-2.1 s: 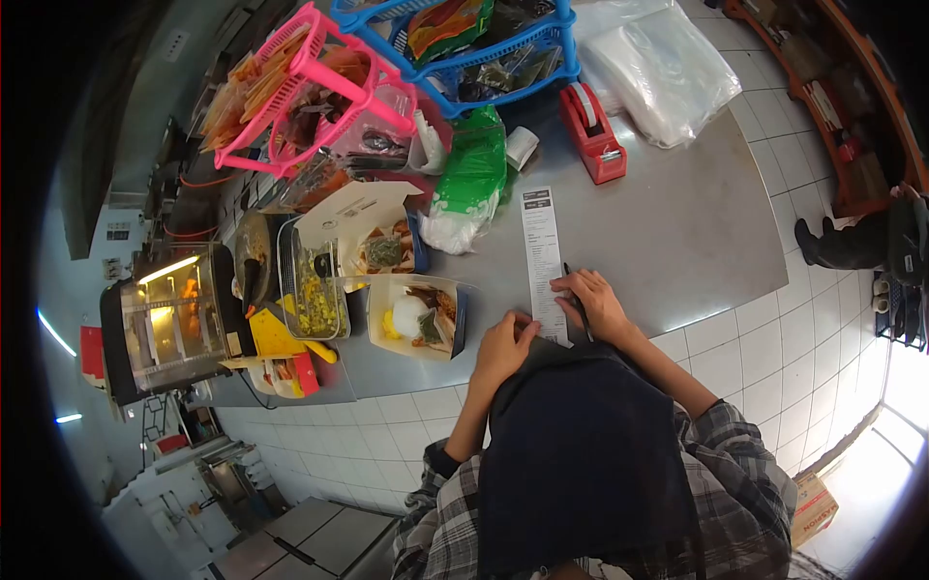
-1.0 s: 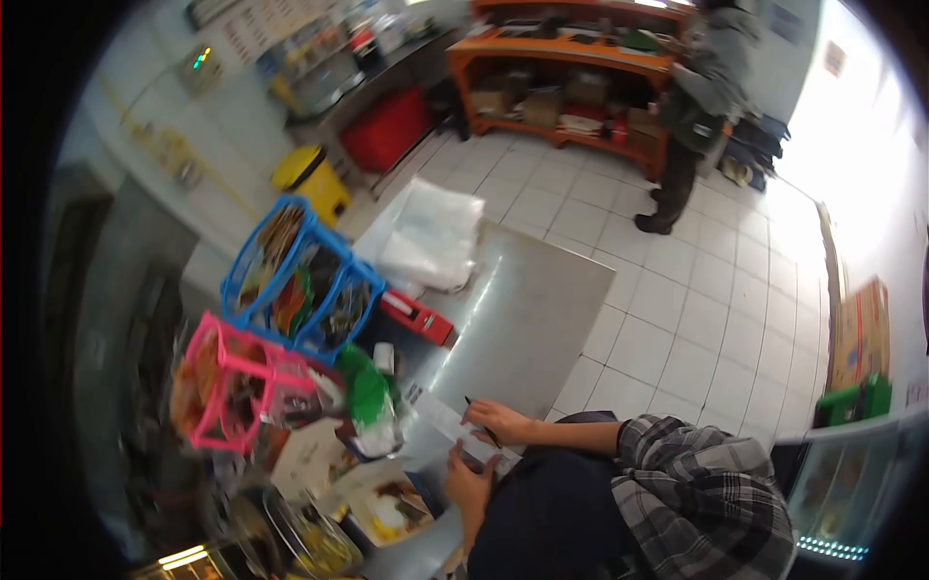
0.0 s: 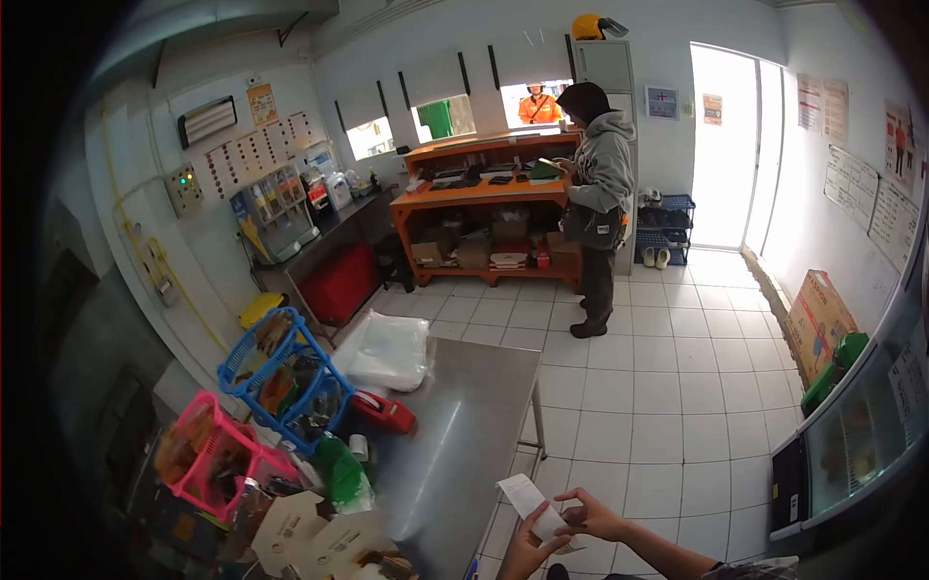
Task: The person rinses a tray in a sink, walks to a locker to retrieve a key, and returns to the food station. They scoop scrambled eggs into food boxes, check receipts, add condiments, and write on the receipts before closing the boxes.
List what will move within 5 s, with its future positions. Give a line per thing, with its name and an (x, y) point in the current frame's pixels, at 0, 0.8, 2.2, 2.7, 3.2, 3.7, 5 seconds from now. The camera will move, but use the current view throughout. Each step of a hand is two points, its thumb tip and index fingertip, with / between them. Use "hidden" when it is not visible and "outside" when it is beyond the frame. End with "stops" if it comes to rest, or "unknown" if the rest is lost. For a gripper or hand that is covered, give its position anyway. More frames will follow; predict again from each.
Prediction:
white paper receipt: (534, 507) (548, 515) (559, 547) (563, 548) (566, 548) (560, 545) (426, 480)
black pen: (575, 522) (588, 528) (603, 553) (607, 555) (609, 554) (609, 552) (500, 488)
left hand: (563, 531)/(539, 497) (542, 517)/(546, 495) (552, 553)/(556, 530) (558, 554)/(562, 531) (561, 554)/(565, 529) (552, 550)/(553, 528) (432, 510)/(405, 492)
right hand: (558, 523)/(560, 495) (566, 529)/(568, 513) (578, 553)/(579, 538) (583, 556)/(583, 540) (585, 556)/(585, 540) (588, 555)/(587, 539) (478, 490)/(475, 472)

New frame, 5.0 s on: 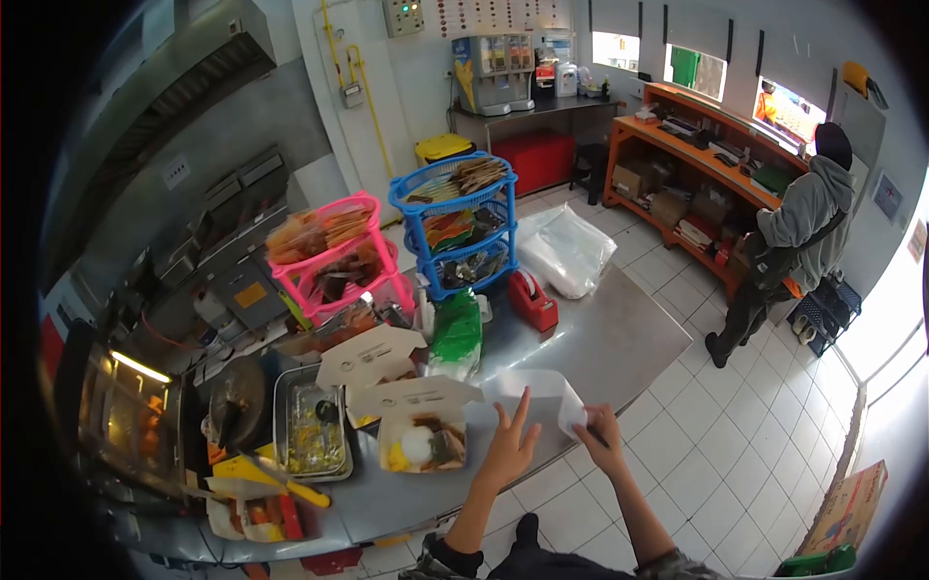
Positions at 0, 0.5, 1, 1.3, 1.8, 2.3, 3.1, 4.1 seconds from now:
white paper receipt: (540, 386) (511, 379) (498, 361) stops
black pen: (597, 435) (529, 360) (528, 343) stops
orange Mang Katsu food box: (424, 439) (424, 439) (440, 444) (431, 443) (440, 451) (439, 448) (438, 451) (452, 454)
left hand: (536, 419)/(525, 389) (373, 447)/(372, 444) (401, 471)/(403, 472) (371, 438)/(348, 432) (428, 453)/(402, 454) (414, 448)/(394, 452) (438, 474)/(430, 432) (348, 419)/(344, 412)
right hand: (575, 423)/(585, 406) (535, 375)/(530, 342) (452, 358)/(442, 361) (468, 430)/(465, 413) (459, 420)/(458, 393) (465, 418)/(472, 390) (463, 462)/(435, 433) (672, 304)/(656, 233)

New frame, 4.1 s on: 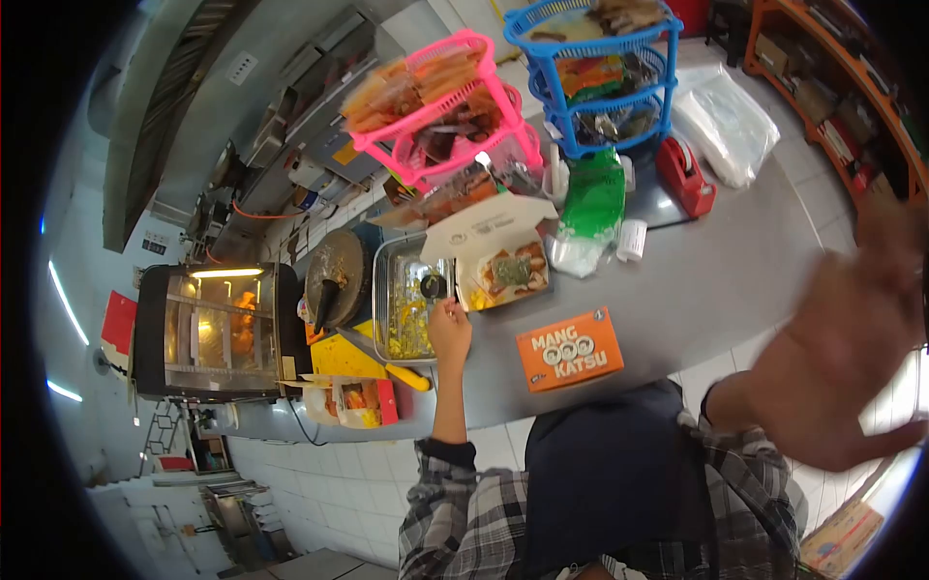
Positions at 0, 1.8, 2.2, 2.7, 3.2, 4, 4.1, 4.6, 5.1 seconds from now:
orange Mang Katsu food box: (504, 270) (505, 273) (502, 283) (503, 306) (535, 299) (521, 306) (519, 299) (515, 296) (512, 292)
left hand: (456, 301)/(452, 292) (469, 303)/(463, 294) (481, 321)/(473, 313) (460, 307)/(449, 296) (518, 309)/(496, 290) (499, 313)/(466, 293) (504, 316)/(465, 288) (505, 328)/(505, 289) (513, 324)/(496, 287)
right hand: (906, 415)/(928, 272) outside (520, 201)/(518, 185) (532, 311)/(536, 280) (562, 288)/(574, 245) (551, 287)/(556, 251) (549, 282)/(554, 240) (543, 306)/(516, 293) (539, 289)/(533, 253)

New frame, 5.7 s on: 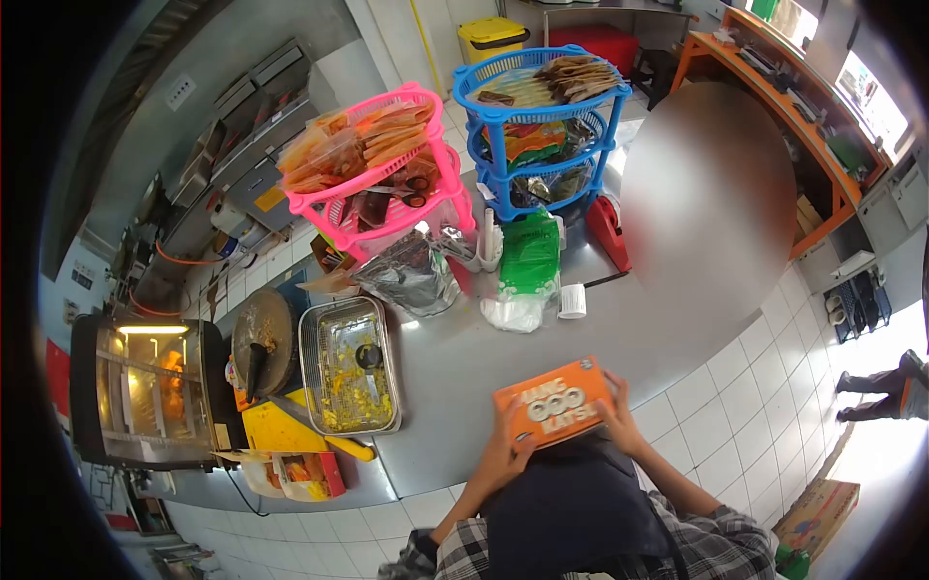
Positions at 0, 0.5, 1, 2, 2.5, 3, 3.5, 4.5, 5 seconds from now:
orange Mang Katsu food box: (562, 431) (666, 324) (657, 334) stops
orange Mang Katsu food box: (555, 402) (701, 305) (697, 313) stops
white and red food box: (308, 474) (308, 474) (322, 466) (488, 426) (495, 415) (497, 409) (501, 414) (502, 425) (497, 424)
left hand: (540, 433)/(515, 392) (604, 383)/(613, 360) (288, 491)/(292, 491) (451, 450)/(452, 447) (452, 414)/(432, 397) (472, 411)/(440, 402) (469, 414)/(446, 400) (497, 452)/(476, 406) (485, 448)/(478, 416)
right hand: (600, 395)/(608, 367) (732, 296)/(736, 292) (344, 450)/(329, 423) (529, 399)/(506, 398) (524, 417)/(520, 395) (529, 390)/(545, 356) (538, 392)/(544, 365) (528, 444)/(507, 409) (523, 445)/(508, 416)

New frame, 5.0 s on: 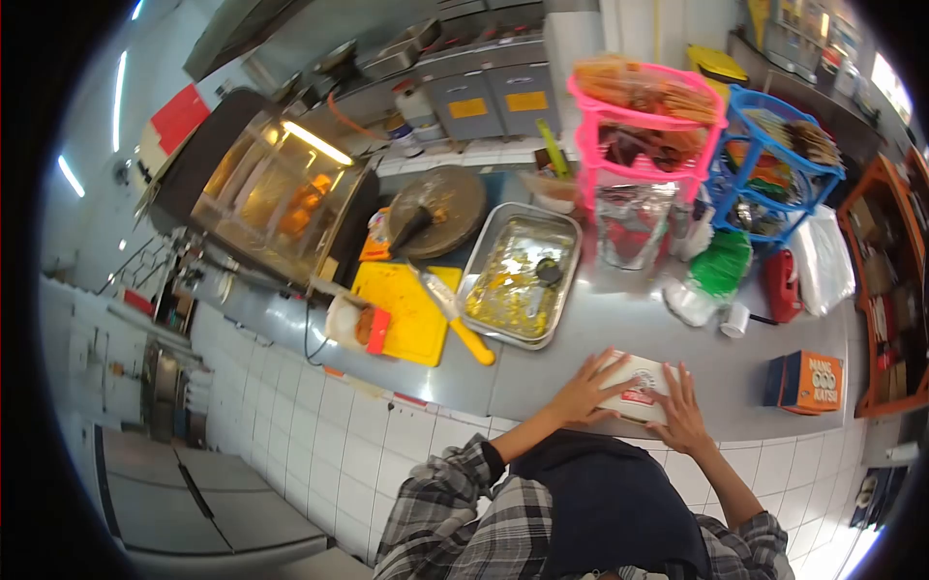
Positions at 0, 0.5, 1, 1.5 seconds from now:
white and red food box: (357, 326) (357, 326) (384, 334) (642, 383)
left hand: (616, 404)/(634, 369) (321, 317)/(318, 315) (348, 328)/(349, 327) (591, 360)/(591, 351)
right hand: (647, 417)/(651, 384) (415, 351)/(422, 337) (414, 334)/(426, 319) (686, 396)/(697, 381)

